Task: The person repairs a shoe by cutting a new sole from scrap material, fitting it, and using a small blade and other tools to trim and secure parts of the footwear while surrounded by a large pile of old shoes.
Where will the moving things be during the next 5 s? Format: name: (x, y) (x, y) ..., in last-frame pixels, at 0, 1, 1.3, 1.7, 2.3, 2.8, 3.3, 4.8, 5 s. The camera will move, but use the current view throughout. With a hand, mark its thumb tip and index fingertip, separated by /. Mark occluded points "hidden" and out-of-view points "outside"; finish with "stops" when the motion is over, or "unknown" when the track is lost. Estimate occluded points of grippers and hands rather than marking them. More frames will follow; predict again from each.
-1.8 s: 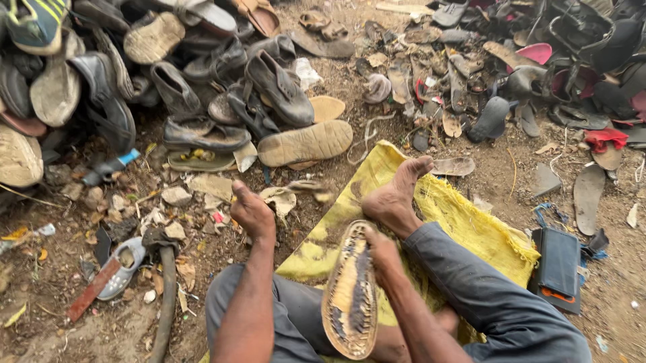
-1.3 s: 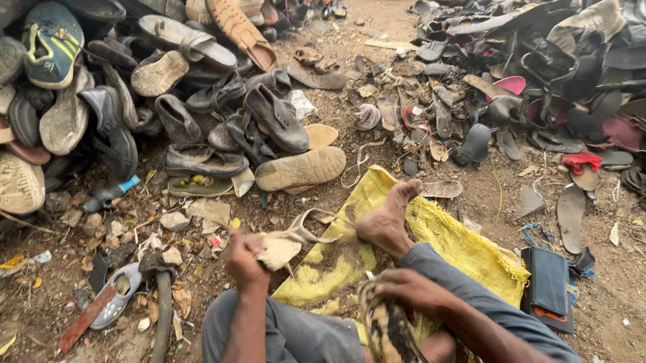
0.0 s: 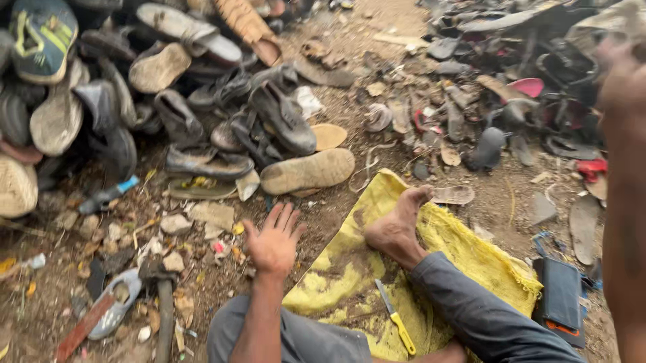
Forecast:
yellow-handled knife: (395, 317) (399, 290) (382, 273) (386, 295) (388, 287) (384, 283) (383, 289) (366, 310) (358, 303)
tan sandal with thick sole: (308, 171) (320, 171) (337, 223) (338, 244) (336, 280) (337, 277) (335, 278) (346, 267) (345, 268)
left hand: (242, 219)/(283, 204) (287, 195)/(283, 187) (317, 262)/(314, 251) (346, 249)/(329, 226) (359, 270)/(350, 259) (359, 268)/(352, 255) (361, 263)/(352, 255) (332, 238)/(334, 238) (330, 237)/(333, 238)
right hand: (467, 124)/(456, 134) (398, 192)/(402, 194) (386, 285)/(389, 277) (396, 306)/(388, 299) (390, 290)/(394, 284) (386, 286)/(386, 281) (387, 298)/(386, 298) (370, 317)/(369, 318) (363, 307)/(360, 308)

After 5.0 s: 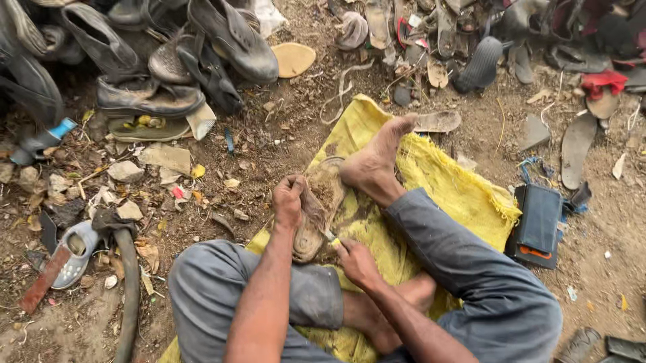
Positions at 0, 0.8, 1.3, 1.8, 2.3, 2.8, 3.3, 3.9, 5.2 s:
yellow-handled knife: (333, 241) (357, 252) (325, 212) (323, 233) (315, 241) (316, 265) (362, 223) (414, 216) (380, 211)
tan sandal with thick sole: (318, 209) (322, 211) (318, 208) (322, 211) (316, 207) (315, 217) (325, 207) (338, 224) (315, 239)
wide tan sandal strap: hidden hidden (300, 181) (292, 184) (267, 191) (187, 215) (225, 185) stops
left hand: (300, 177)/(304, 178) (313, 208)/(297, 190) (293, 193)/(296, 204) (294, 195)/(293, 204) (277, 196)/(279, 192) (212, 202)/(230, 201) (320, 215)/(300, 217) (289, 234)/(289, 238) (275, 206)/(272, 225)
right hand: (337, 246)/(335, 245) (363, 259)/(366, 251) (331, 217)/(329, 211) (323, 235)/(327, 240) (317, 242)/(322, 241) (316, 262)/(320, 259) (358, 236)/(359, 238) (384, 211)/(397, 220) (366, 223)/(365, 219)

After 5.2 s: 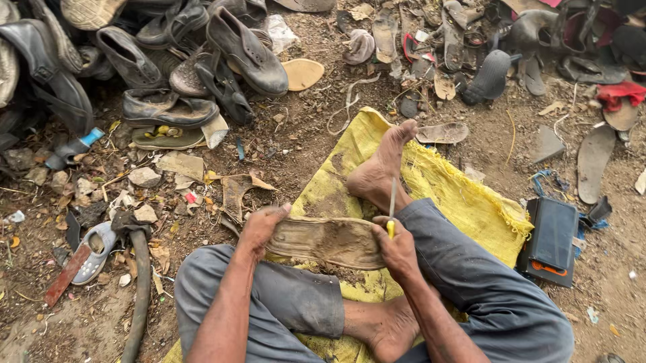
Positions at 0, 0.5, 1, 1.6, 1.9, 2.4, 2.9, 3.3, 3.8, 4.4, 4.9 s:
yellow-handled knife: (391, 217) (399, 225) (389, 208) (383, 200) (337, 166) (361, 179) (383, 190) (354, 169) (349, 219) (361, 191) (349, 225)
tan sandal with thick sole: (325, 242) (330, 252) (290, 203) (335, 204) (339, 195) (343, 190) (333, 194) (324, 192) (320, 191) (331, 189) (328, 192)
left hand: (287, 208)/(285, 227) (292, 226)/(291, 238) (259, 207)/(258, 209) (348, 230)/(342, 228) (350, 217)/(336, 213) (353, 209)/(338, 200) (329, 174)/(331, 174) (309, 171)/(312, 171) (306, 168)/(307, 168) (308, 164)/(310, 180) (307, 164)/(315, 171)
right hand: (376, 228)/(375, 224) (383, 230)/(380, 227) (375, 213)/(378, 205) (377, 211)/(369, 216) (346, 183)/(336, 188) (362, 186)/(350, 184) (388, 197)/(379, 196) (359, 189)/(359, 167) (354, 254)/(358, 220) (359, 209)/(367, 186) (347, 252)/(358, 225)

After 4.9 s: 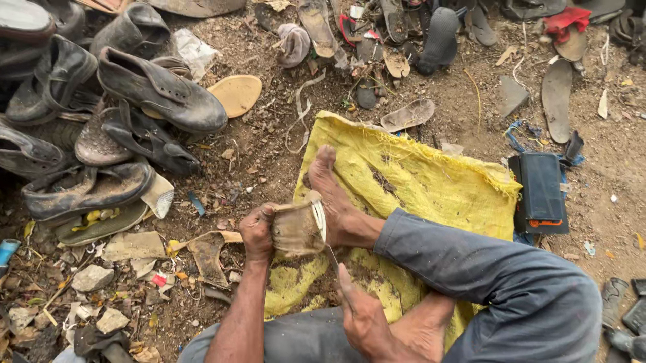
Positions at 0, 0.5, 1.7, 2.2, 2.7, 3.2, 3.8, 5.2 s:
yellow-handled knife: (334, 262) (323, 229) (320, 235) (347, 255) (340, 274) (346, 283) (389, 292) (379, 271)
tan sandal with thick sole: (299, 228) (296, 222) (297, 219) (276, 220) (262, 239) (262, 234) (300, 222) (316, 199)
left hand: (265, 206)/(277, 207) (260, 207)/(276, 211) (264, 202)/(277, 222) (238, 220)/(234, 225) (267, 239)/(249, 263) (253, 244)/(241, 251) (314, 205)/(294, 233) (319, 229)/(317, 227)
right hand: (341, 293)/(343, 260) (323, 259)/(328, 228) (329, 271)/(331, 240) (346, 272)/(350, 240) (340, 291)/(339, 258) (349, 301)/(348, 266) (391, 326)/(391, 278) (384, 299)/(380, 260)

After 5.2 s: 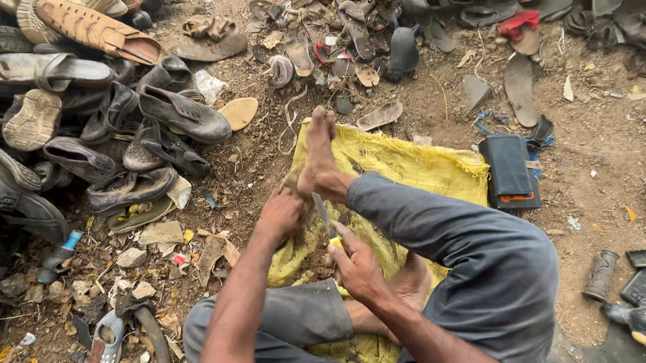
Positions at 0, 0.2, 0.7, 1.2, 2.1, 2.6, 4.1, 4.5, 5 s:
yellow-handled knife: (329, 227) (346, 219) (322, 215) (312, 206) (340, 227) (346, 217) (323, 268) (325, 257) (343, 215)
tan sandal with thick sole: (294, 189) (305, 201) (294, 202) (292, 200) (294, 202) (292, 207) (295, 209) (292, 205) (296, 198)
tan insole piece: hidden hidden hidden hidden hidden hidden (302, 245) (272, 223) (299, 219)
left hand: (297, 213)/(296, 212) (319, 205)/(309, 195) (301, 199)/(305, 212) (298, 200)/(303, 212) (298, 196)/(301, 209) (321, 230)/(314, 228) (295, 232)/(296, 237) (291, 249)/(303, 233) (330, 232)/(328, 230)
right hand: (332, 247)/(332, 220) (341, 236)/(339, 214) (331, 226)/(328, 211) (329, 221)/(317, 206) (344, 244)/(336, 226) (351, 228)/(349, 210) (337, 284)/(327, 270) (330, 277)/(325, 266) (343, 227)/(343, 209)

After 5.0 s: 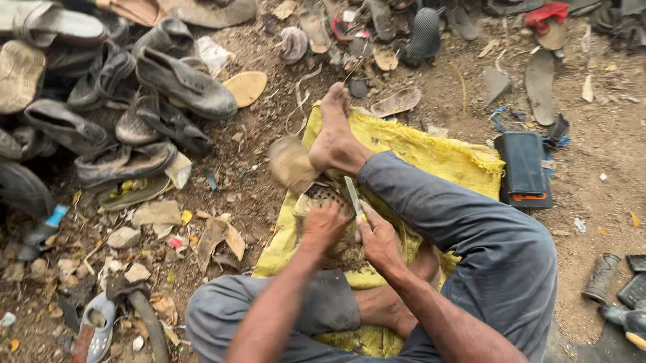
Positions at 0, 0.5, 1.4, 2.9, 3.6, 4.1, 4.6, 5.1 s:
yellow-handled knife: (356, 205) (365, 207) (337, 208) (368, 261) (361, 255) (386, 238) (367, 232) (350, 225)
tan sandal with thick sole: (306, 184) (285, 202) (281, 203) (284, 197) (297, 201) (316, 211) (317, 211) (319, 220)
tan insole piece: (306, 205) (313, 203) (326, 198) (309, 289) hidden hidden hidden hidden
left hand: (337, 220)/(335, 218) (334, 190)/(331, 197) (336, 194)/(327, 193) (317, 259)/(315, 256) (308, 230)/(301, 199) (337, 225)/(315, 201) (335, 227)/(324, 211) (331, 228)/(325, 226)
right hand: (357, 216)/(357, 198) (370, 220)/(366, 202) (334, 219)/(330, 208) (381, 273)/(368, 259) (373, 269)/(360, 254) (388, 248)/(381, 230) (376, 245)/(370, 226) (357, 236)/(354, 221)

